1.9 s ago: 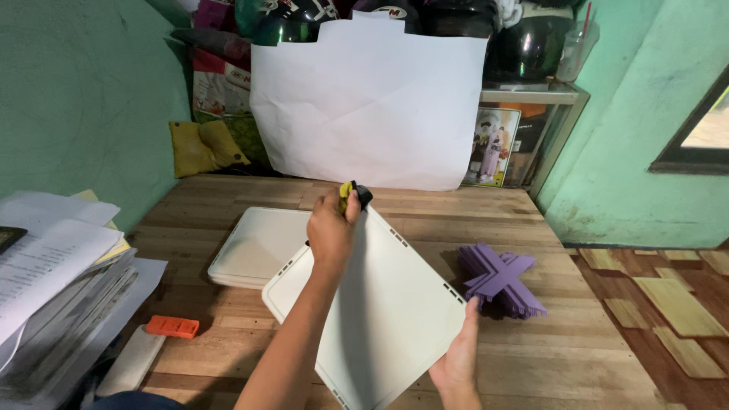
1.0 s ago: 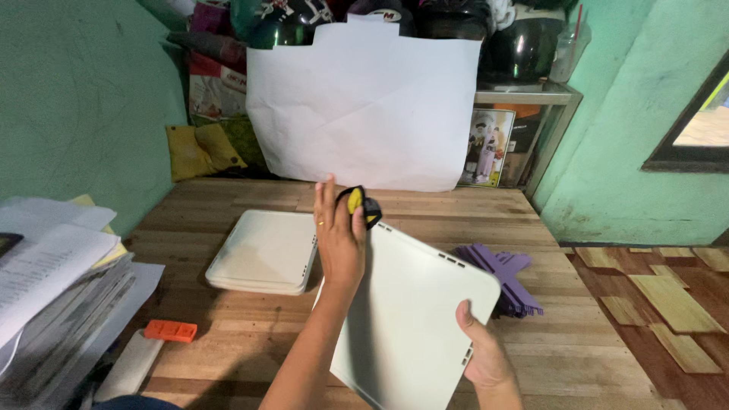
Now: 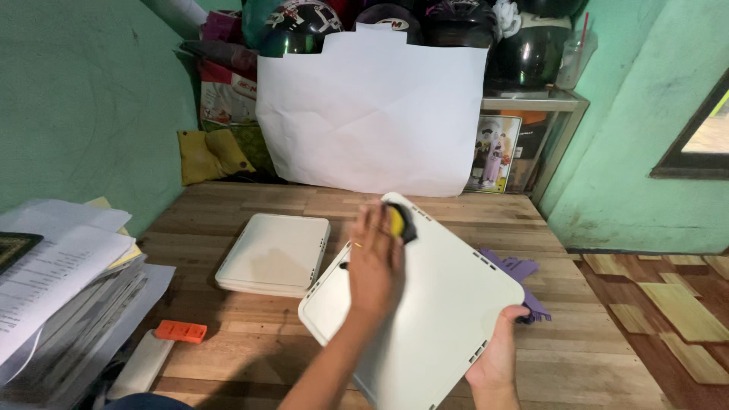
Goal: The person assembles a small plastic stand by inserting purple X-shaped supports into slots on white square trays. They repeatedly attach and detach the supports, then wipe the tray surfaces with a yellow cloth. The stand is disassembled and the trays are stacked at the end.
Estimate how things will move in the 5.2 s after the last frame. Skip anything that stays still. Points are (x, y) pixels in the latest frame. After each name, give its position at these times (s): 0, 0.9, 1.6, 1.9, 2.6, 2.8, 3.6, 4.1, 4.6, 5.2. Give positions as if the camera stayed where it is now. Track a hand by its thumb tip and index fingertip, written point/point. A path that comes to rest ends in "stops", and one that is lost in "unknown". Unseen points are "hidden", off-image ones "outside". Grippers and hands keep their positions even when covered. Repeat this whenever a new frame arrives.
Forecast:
yellow cloth with black trim: (396, 221) (425, 266) (346, 230) (351, 220) (484, 279) (429, 236) (454, 302) (330, 248) (396, 322) (443, 291)
white square tray: (410, 303) (438, 290) (430, 288) (404, 310) (396, 303) (407, 300) (421, 286) (426, 290) (430, 292) (433, 281)
left hand: (397, 239)/(384, 206) (422, 286)/(416, 251) (350, 226)/(334, 225) (358, 215)/(341, 223) (477, 299)/(478, 262) (416, 251)/(414, 220) (442, 321)/(445, 284) (343, 253)/(332, 252) (383, 317)/(398, 304) (439, 310)/(431, 274)
right hand: (526, 308)/(476, 281) (550, 311)/(506, 275) (527, 314)/(485, 285) (529, 312)/(471, 297) (508, 306)/(465, 284) (518, 302)/(464, 280) (526, 307)/(475, 280) (515, 295)/(478, 283) (506, 278)/(468, 278) (516, 299)/(471, 277)

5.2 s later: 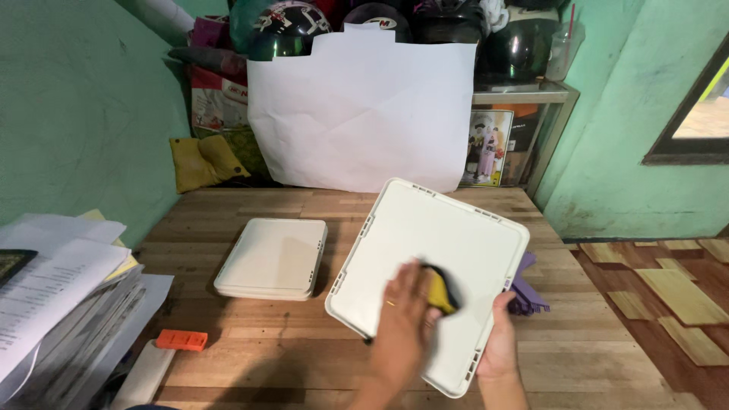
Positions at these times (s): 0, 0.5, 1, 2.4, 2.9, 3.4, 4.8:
yellow cloth with black trim: (437, 290) (447, 264) (362, 227) (454, 321) (384, 233) (434, 313) (326, 302)
white square tray: (428, 280) (377, 318) (402, 305) (418, 276) (393, 299) (429, 277) (384, 292)
left hand: (435, 310)/(425, 273) (447, 282)/(445, 246) (361, 239)/(359, 231) (450, 338)/(451, 300) (377, 250)/(374, 224) (432, 330)/(426, 293) (326, 314)/(317, 295)
right hand: (513, 295)/(466, 274) (459, 307)/(418, 313) (481, 305)/(445, 297) (496, 295)/(448, 288) (478, 306)/(430, 294) (509, 301)/(463, 281) (441, 305)/(430, 303)

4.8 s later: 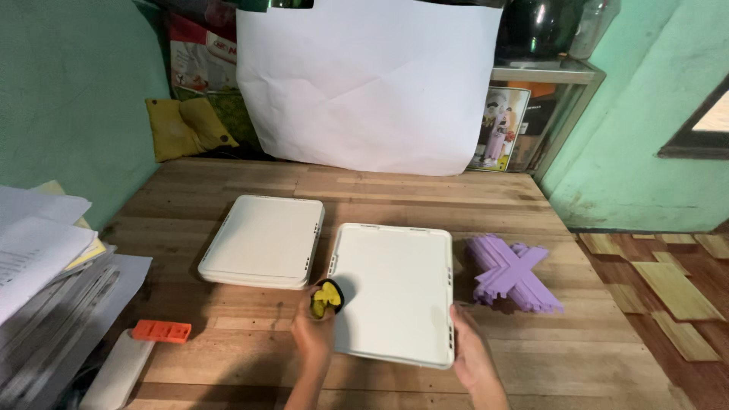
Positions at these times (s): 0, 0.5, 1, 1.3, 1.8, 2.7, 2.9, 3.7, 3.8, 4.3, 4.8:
yellow cloth with black trim: (326, 298) (345, 268) (346, 258) (336, 255) (336, 278) (313, 292) (315, 305) (304, 319) (305, 316) (274, 305) (275, 297)
white square tray: (392, 292) (386, 249) (383, 238) (382, 237) (383, 241) (384, 251) stops
white square tray: (264, 237) (264, 237) (264, 237) (264, 237) (264, 237) (266, 246) (268, 254) (258, 262) (258, 261) (267, 265) (269, 256)
left hand: (327, 313)/(317, 290) (347, 278)/(339, 255) (347, 269)/(341, 247) (340, 262)/(331, 245) (340, 283)/(328, 266) (313, 302)/(295, 277) (304, 311)/(299, 291) (288, 315)/(296, 296) (290, 315)/(297, 295) (274, 313)/(257, 293) (272, 304)/(258, 291)
right hand: (454, 307)/(440, 303) (419, 309)/(441, 280) (416, 296)/(438, 272) (414, 295)/(436, 274) (415, 292)/(436, 274) (418, 325)/(443, 298) (416, 339)/(440, 310) (419, 362)/(438, 326) (417, 357)/(440, 327) (325, 300)/(332, 296) (302, 284)/(311, 275)

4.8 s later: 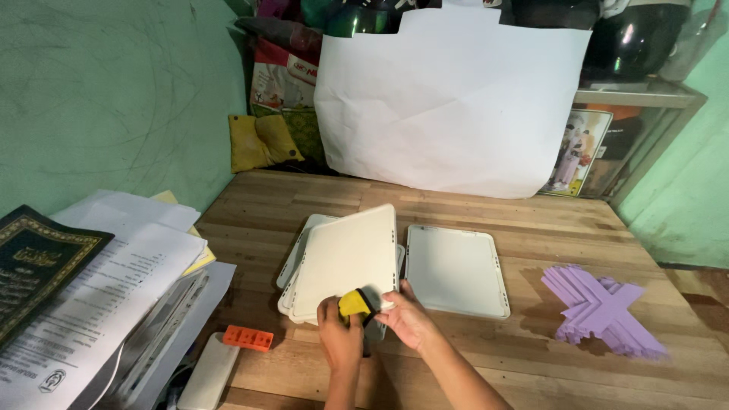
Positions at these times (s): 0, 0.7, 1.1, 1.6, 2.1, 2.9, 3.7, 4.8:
yellow cloth with black trim: (355, 305) (553, 326) (516, 267) (653, 346) (594, 312) (543, 253) (502, 227) (488, 226)
white square tray: (345, 264) (443, 319) (479, 341) (489, 335) (504, 333) (505, 339) (506, 351) (515, 361)
left hand: (353, 312)/(340, 297) (562, 367)/(545, 318) (519, 276)/(499, 257) (640, 372)/(653, 328) (589, 346)/(596, 306) (552, 273)/(542, 237) (507, 244)/(492, 210) (495, 225)/(474, 224)
right hand: (383, 294)/(390, 286) (567, 328)/(517, 315) (622, 352)/(546, 320) (665, 360)/(582, 315) (694, 362)/(595, 310) (693, 369)/(591, 315) (692, 379)/(590, 323) (651, 357)/(565, 323)

